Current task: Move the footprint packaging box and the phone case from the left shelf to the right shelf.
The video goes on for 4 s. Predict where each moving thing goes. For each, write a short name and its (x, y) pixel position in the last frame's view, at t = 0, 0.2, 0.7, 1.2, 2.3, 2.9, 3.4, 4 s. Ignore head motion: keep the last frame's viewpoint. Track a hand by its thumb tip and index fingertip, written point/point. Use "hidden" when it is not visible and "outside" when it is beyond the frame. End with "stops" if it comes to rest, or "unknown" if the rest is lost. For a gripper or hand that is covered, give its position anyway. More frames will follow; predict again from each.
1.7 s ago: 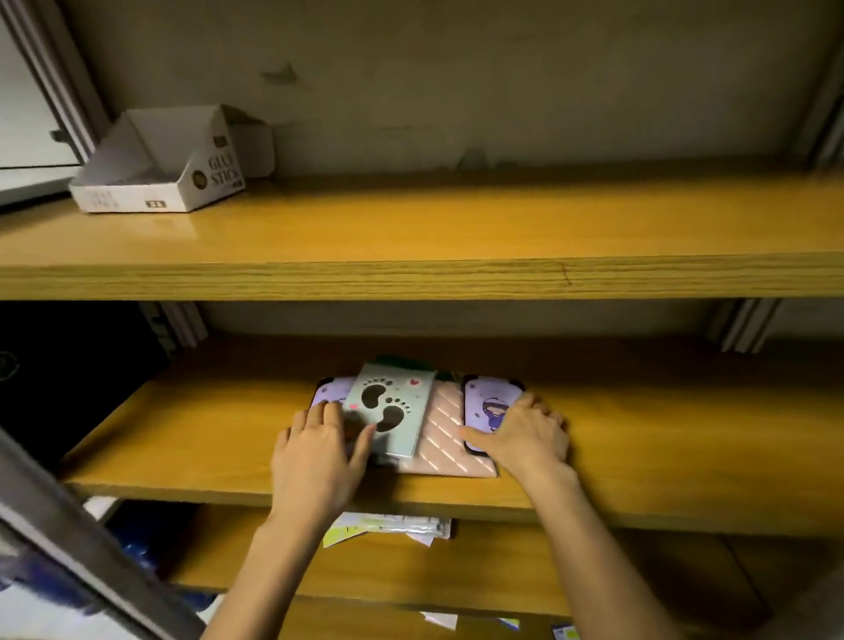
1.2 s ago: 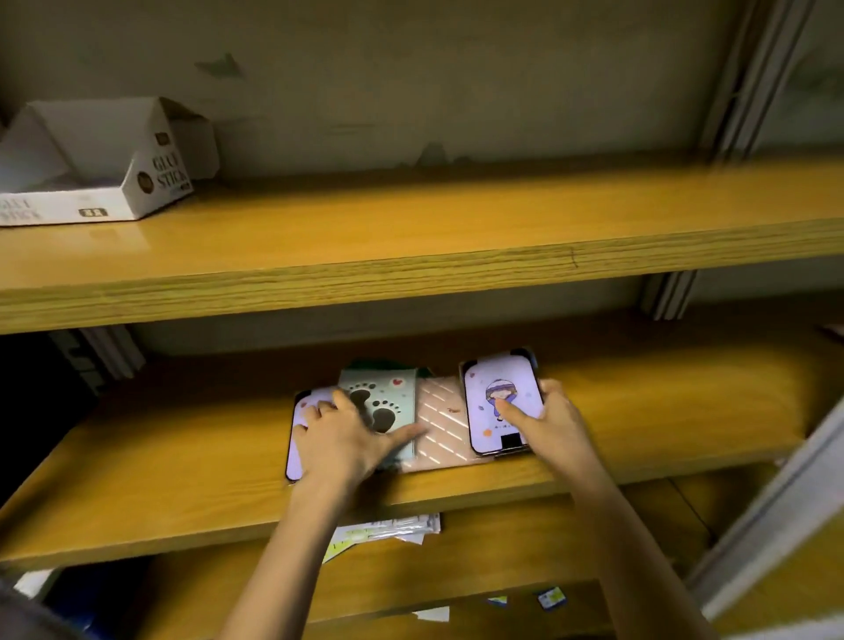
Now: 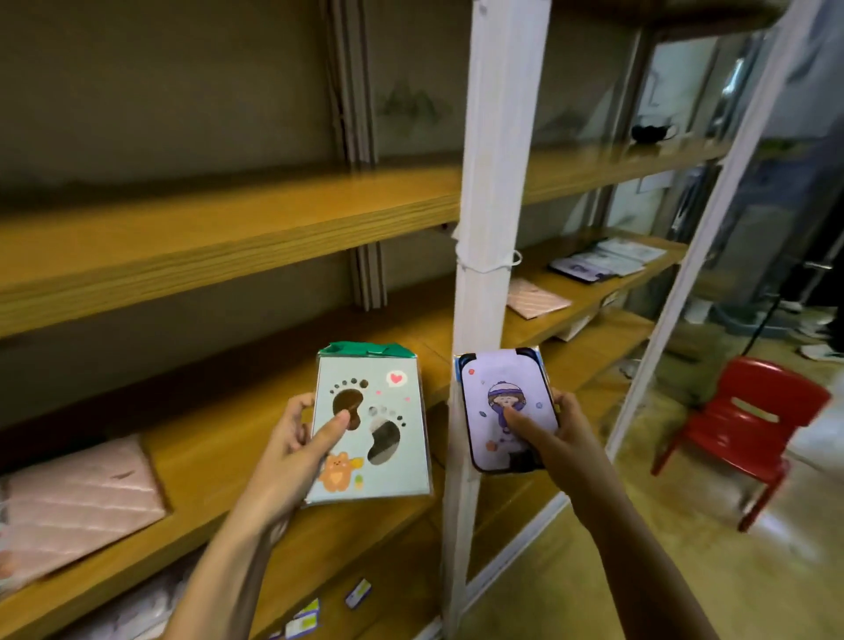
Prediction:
mint footprint package: (369, 422) (484, 407) (599, 347) (596, 284) (579, 259) (610, 252) stops
purple cartoon phone case: (508, 409) (618, 390) (709, 341) (670, 282) (583, 265) stops
left hand: (350, 418)/(343, 397) (478, 402)/(462, 383) (595, 337)/(583, 328) (595, 274)/(584, 268) (584, 250)/(573, 247) (613, 240)/(601, 239) (618, 243)/(599, 238) (618, 304)/(604, 313)
right hand: (507, 404)/(526, 391) (616, 386)/(632, 375) (709, 339)/(718, 327) (672, 277)/(678, 270) (597, 251)/(593, 246) (642, 224)/(633, 222) (635, 224)/(622, 222) (620, 264)/(597, 262)

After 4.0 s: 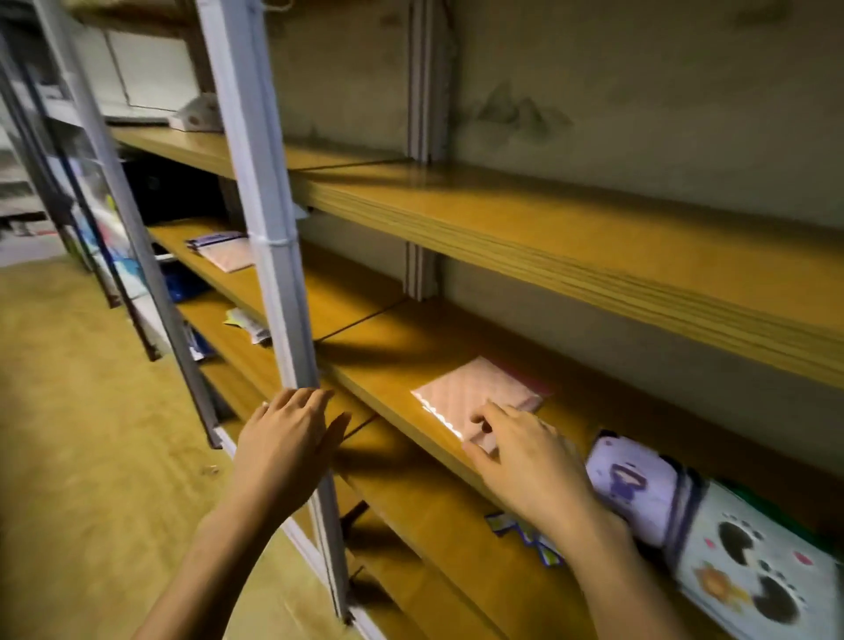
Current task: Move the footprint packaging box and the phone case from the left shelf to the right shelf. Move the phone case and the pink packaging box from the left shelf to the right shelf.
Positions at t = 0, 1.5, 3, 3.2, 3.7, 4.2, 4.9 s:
purple cartoon phone case: (215, 239) (215, 239) (214, 233) (215, 235) (206, 218) (198, 245) (220, 344)
pink quilted package: (231, 253) (231, 253) (239, 251) (241, 251) (221, 252) (186, 282) (189, 429)
left hand: (348, 420)/(330, 403) (154, 248)/(159, 242) (208, 227)/(209, 232) (210, 234)/(208, 235) (200, 214)/(204, 212) (179, 235)/(201, 240) (196, 334)/(221, 327)
right hand: (458, 427)/(464, 400) (203, 248)/(225, 251) (218, 244)/(264, 255) (229, 245)/(260, 252) (217, 240)/(237, 250) (181, 273)/(201, 275) (176, 418)/(213, 433)

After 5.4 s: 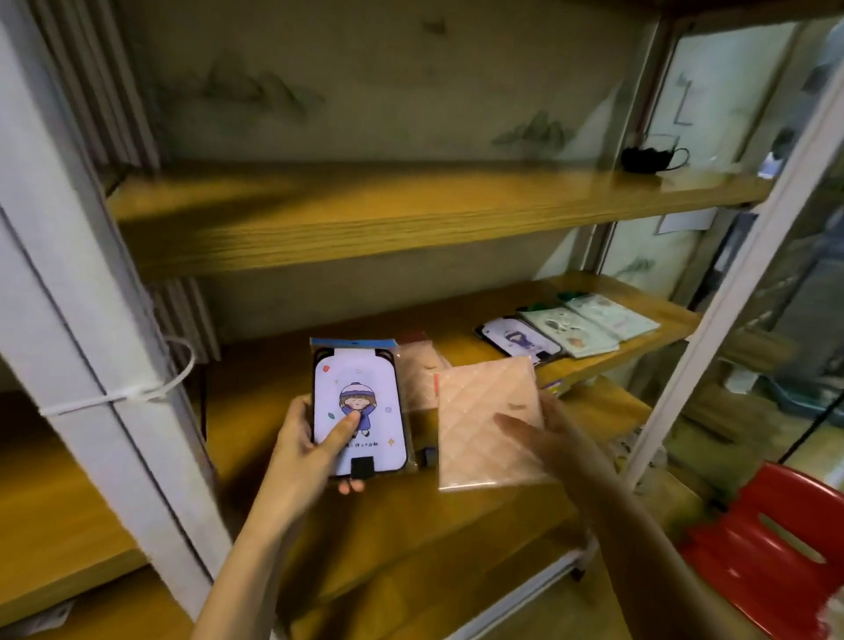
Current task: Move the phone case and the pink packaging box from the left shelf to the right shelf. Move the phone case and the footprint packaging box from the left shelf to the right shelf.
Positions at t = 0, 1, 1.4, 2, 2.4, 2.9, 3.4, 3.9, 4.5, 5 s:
purple cartoon phone case: (359, 409) (457, 346) (521, 328) (523, 339) stops
pink quilted package: (491, 424) (412, 375) stops
left hand: (361, 412)/(343, 402) (463, 342)/(444, 337) (528, 321)/(510, 320) (501, 339)/(469, 331) (406, 477)/(373, 481) outside unknown
right hand: (495, 409)/(504, 393) (518, 327)/(510, 313) (582, 313)/(569, 301) (547, 320)/(529, 308) (474, 383)/(444, 368) outside/(143, 627) outside outside outside outside

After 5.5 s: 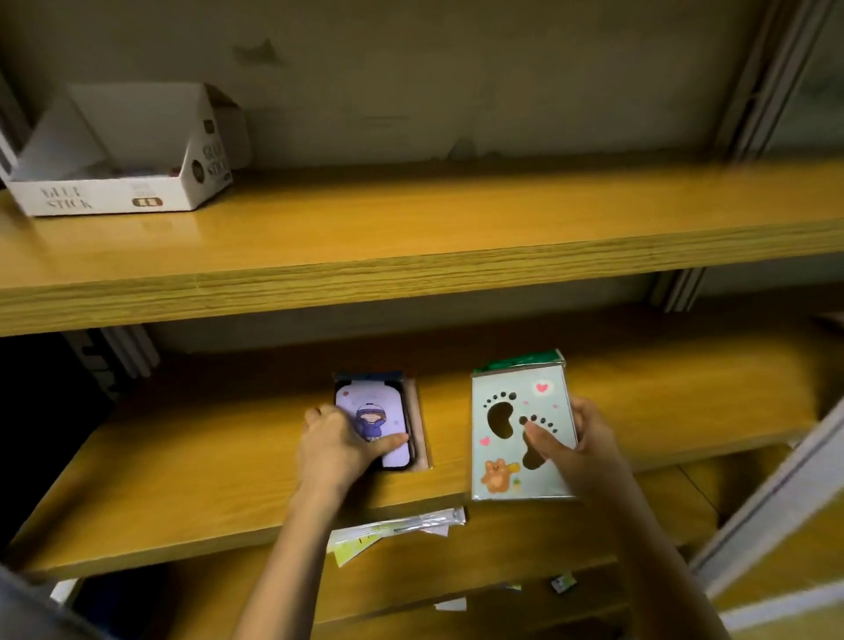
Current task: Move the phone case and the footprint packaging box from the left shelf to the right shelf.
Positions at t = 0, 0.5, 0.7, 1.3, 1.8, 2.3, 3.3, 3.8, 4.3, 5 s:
purple cartoon phone case: (372, 421) (451, 406) (553, 416) outside outside outside outside outside outside hidden
mint footprint package: (522, 429) (641, 451) (754, 476) outside outside outside outside outside outside hidden
left hand: (412, 435)/(354, 433) (462, 408)/(436, 389) (572, 420)/(551, 402) outside outside outside outside outside outside outside
right hand: (526, 424)/(545, 399) (653, 449)/(669, 425) (772, 476)/(782, 451) outside outside outside outside outside outside outside

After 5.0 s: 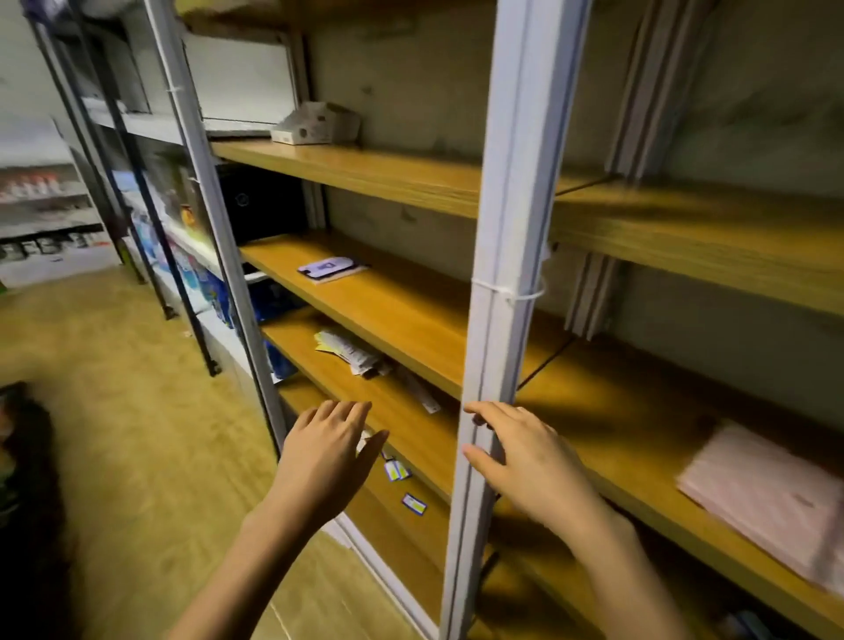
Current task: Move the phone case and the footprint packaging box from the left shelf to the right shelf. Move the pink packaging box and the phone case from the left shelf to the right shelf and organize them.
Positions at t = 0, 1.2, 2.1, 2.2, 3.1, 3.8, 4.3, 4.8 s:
purple cartoon phone case: (327, 267) (327, 267) (341, 267) (343, 270) (343, 280) (350, 294) (368, 323) (459, 491)
pink quilted package: (343, 274) (343, 274) (343, 274) (343, 274) (350, 282) (355, 288) (355, 287) (403, 372)
left hand: (390, 430)/(365, 416) (274, 264)/(273, 261) (288, 243)/(300, 240) (290, 244)/(301, 241) (320, 276)/(334, 249) (328, 282)/(342, 261) (333, 256)/(335, 253) (374, 325)/(377, 316)
right hand: (457, 431)/(455, 385) (309, 266)/(326, 258) (320, 262)/(358, 270) (329, 262)/(350, 274) (322, 269)/(346, 275) (325, 279)/(347, 286) (336, 298)/(365, 308) (400, 435)/(451, 465)

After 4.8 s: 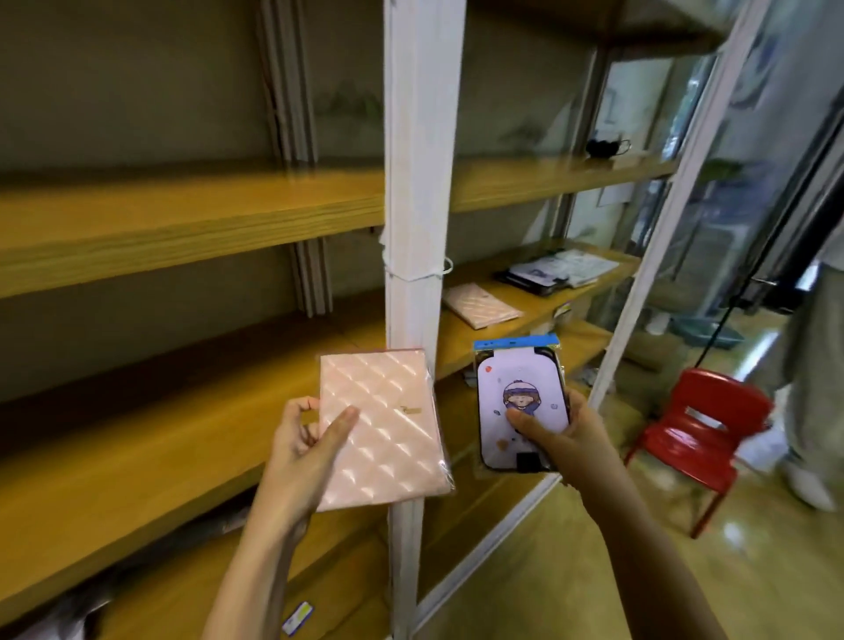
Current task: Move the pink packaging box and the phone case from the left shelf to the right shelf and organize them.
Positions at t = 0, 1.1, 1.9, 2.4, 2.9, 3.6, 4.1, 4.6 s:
purple cartoon phone case: (521, 405) (575, 281) (535, 273) stops
pink quilted package: (381, 428) (508, 289) (497, 294) (471, 303) (481, 297) (483, 295) (452, 307) (474, 291)
pair of pink quilted packages: hidden hidden hidden (505, 292) (505, 292) (490, 302) (458, 313) (478, 298)
left hand: (356, 409)/(339, 402) (514, 264)/(499, 264) (515, 271)/(495, 277) (471, 285)/(462, 293) (470, 282)/(442, 287) (467, 283)/(446, 283) (430, 311)/(412, 293) (530, 264)/(519, 253)
right hand: (507, 414)/(527, 389) (574, 277)/(575, 272) (544, 260)/(542, 246) (530, 270)/(518, 257) (504, 271)/(493, 272) (488, 280)/(477, 276) (457, 303)/(444, 287) (551, 249)/(539, 241)

